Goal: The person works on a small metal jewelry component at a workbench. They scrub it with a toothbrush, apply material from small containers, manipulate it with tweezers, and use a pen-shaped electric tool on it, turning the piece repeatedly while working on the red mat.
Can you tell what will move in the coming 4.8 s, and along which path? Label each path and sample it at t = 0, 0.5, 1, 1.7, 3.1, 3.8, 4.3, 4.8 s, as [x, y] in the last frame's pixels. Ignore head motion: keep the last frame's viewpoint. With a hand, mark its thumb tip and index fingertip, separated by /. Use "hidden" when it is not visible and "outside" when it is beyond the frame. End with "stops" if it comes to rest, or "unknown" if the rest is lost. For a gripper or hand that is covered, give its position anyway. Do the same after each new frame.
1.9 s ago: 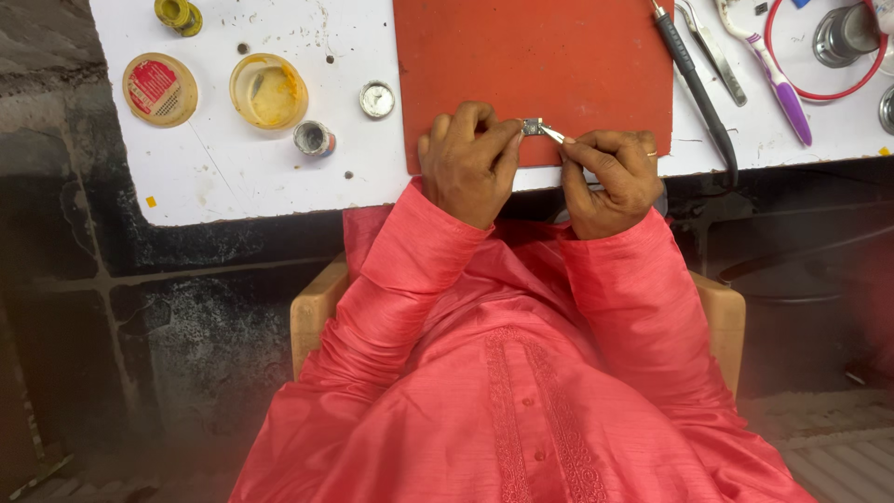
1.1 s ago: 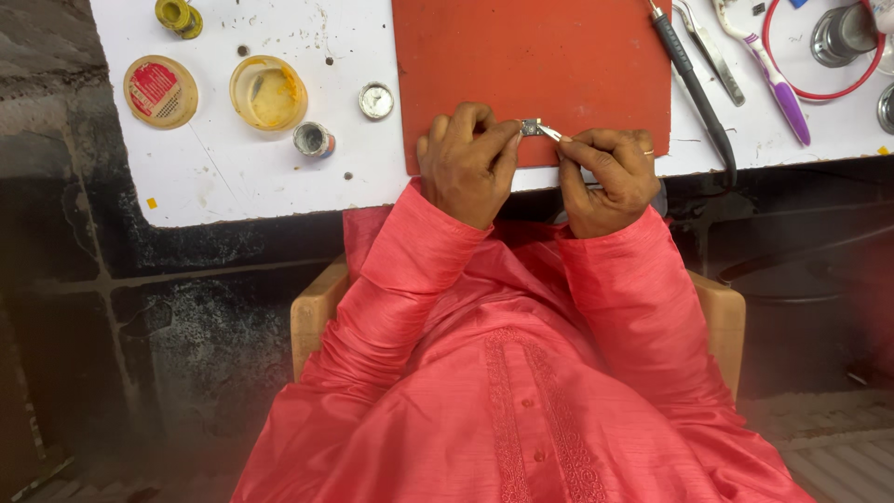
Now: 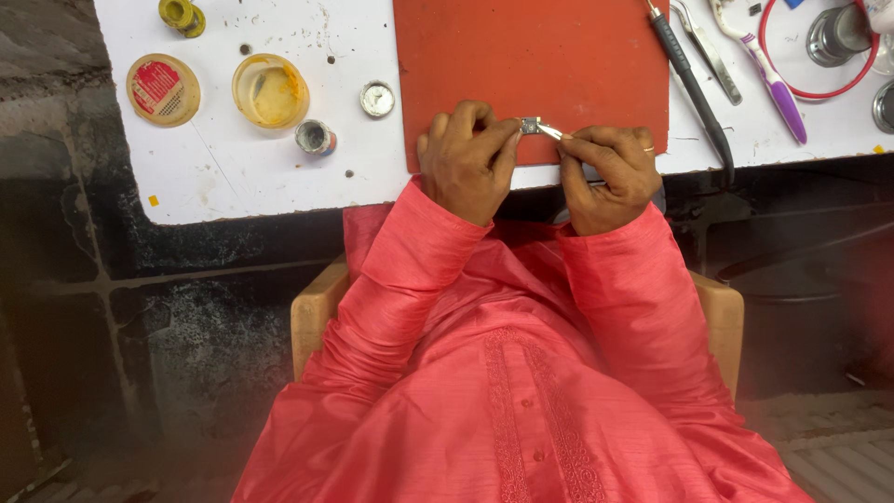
scalpel blade: [552, 131] [553, 132] [556, 132] [574, 124] [486, 159] [562, 126] [553, 132] [551, 133]
small jar of gray paste: [316, 137] [316, 137] [316, 137] [316, 137] [404, 150] [320, 128] stops
left hand: [515, 138]/[518, 127] [516, 136]/[516, 127] [515, 135]/[518, 124] [376, 145]/[283, 142] [418, 151]/[391, 131] [427, 160]/[403, 140] [515, 137]/[516, 125] [515, 140]/[517, 126]
right hand: [570, 146]/[567, 143] [571, 149]/[565, 143] [570, 146]/[566, 141] [589, 136]/[595, 132] [510, 169]/[504, 166] [574, 140]/[578, 133] [566, 145]/[567, 140] [568, 148]/[564, 143]

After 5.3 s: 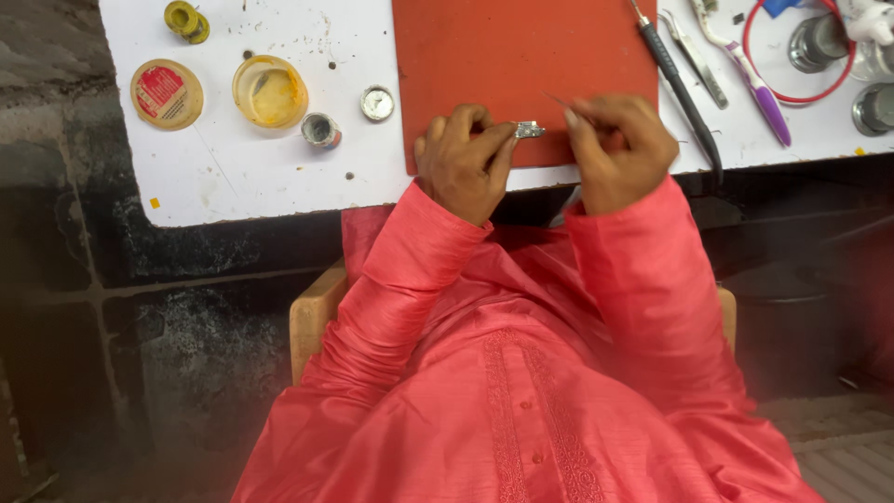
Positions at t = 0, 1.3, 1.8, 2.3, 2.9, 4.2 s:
scalpel blade: [562, 103] [458, 36] stops
dark gray soldering iron: [676, 84] [669, 76] [566, 199] [647, 272] [614, 206] [611, 208]
left hand: [511, 141]/[512, 131] [507, 138]/[504, 125] [570, 194]/[584, 190] [623, 254]/[600, 273] [510, 142]/[507, 131] [510, 144]/[508, 135]
right hand: [574, 117]/[577, 108] [672, 97]/[682, 83] [567, 261]/[572, 261] [652, 264]/[639, 218] [582, 180]/[590, 164] [574, 182]/[584, 168]

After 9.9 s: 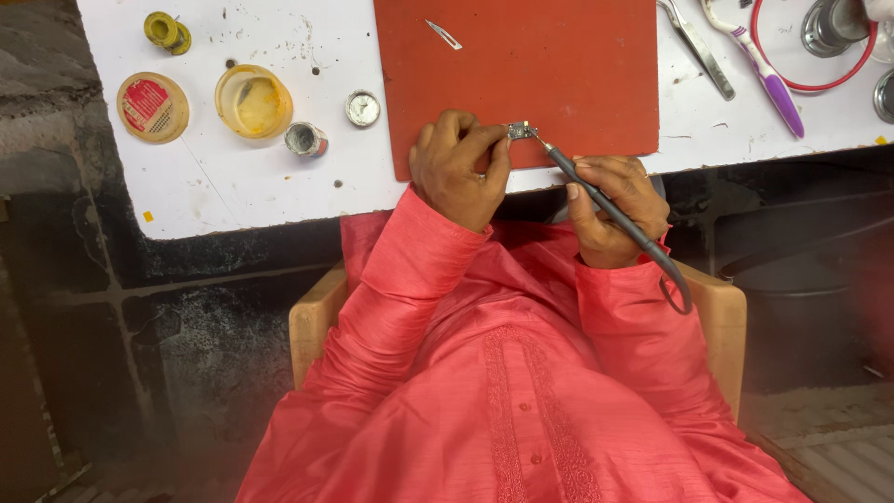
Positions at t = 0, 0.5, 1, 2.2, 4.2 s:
dark gray soldering iron: [610, 208] [666, 185] [674, 159] [658, 214] hidden
yellow solder wire spool: [166, 34] [166, 34] [168, 26] [373, 156] [436, 181]
left hand: [504, 143]/[504, 134] [489, 142]/[482, 121] [183, 20]/outside [388, 170]/[364, 150] [438, 195]/[424, 178]
right hand: [572, 181]/[582, 166] [633, 164]/[641, 148] [690, 143]/[667, 140] [623, 172]/[639, 155] unknown

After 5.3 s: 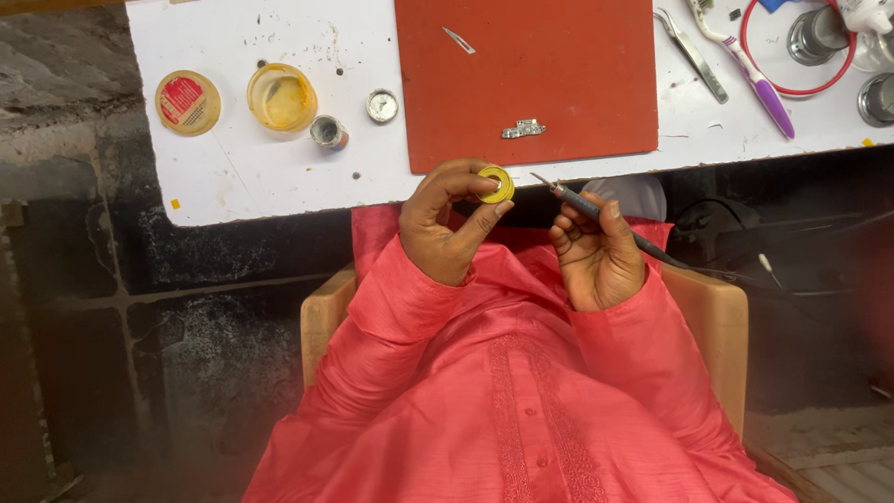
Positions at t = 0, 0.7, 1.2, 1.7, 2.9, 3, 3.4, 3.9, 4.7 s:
dark gray soldering iron: [612, 222] [615, 226] [613, 231] [665, 205] [630, 221] stops
yellow solder wire spool: [493, 184] [503, 187] [491, 185] [481, 184] [514, 196] stops
left hand: [504, 208]/[489, 189] [513, 209]/[502, 189] [502, 209]/[489, 190] [494, 206]/[478, 189] [521, 212]/[513, 196] stops
right hand: [617, 208]/[589, 201] [619, 207]/[589, 201] [597, 231]/[599, 208] [631, 177]/[641, 157] [620, 216]/[608, 199] stops

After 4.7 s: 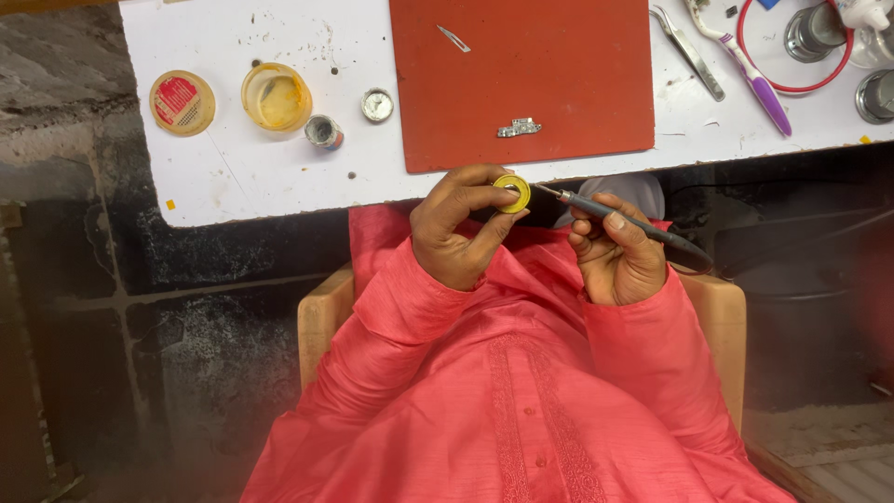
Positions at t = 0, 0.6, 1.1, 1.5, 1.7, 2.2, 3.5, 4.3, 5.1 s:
dark gray soldering iron: [629, 221] [629, 221] [643, 208] [627, 205] [623, 205] [612, 204] stops
yellow solder wire spool: [510, 193] [510, 193] [473, 175] [281, 138] [233, 141] [245, 129] stops
left hand: [518, 212]/[508, 194] [518, 210]/[509, 191] [484, 193]/[473, 177] [309, 148]/[277, 136] [256, 145]/[228, 138] [292, 157]/[259, 142] [510, 144]/[509, 136] stops
right hand: [615, 218]/[604, 199] [616, 217]/[605, 198] [629, 208]/[630, 185] [599, 189]/[612, 171] [590, 183]/[602, 167] [578, 183]/[588, 168] [574, 184]/[582, 172] stops

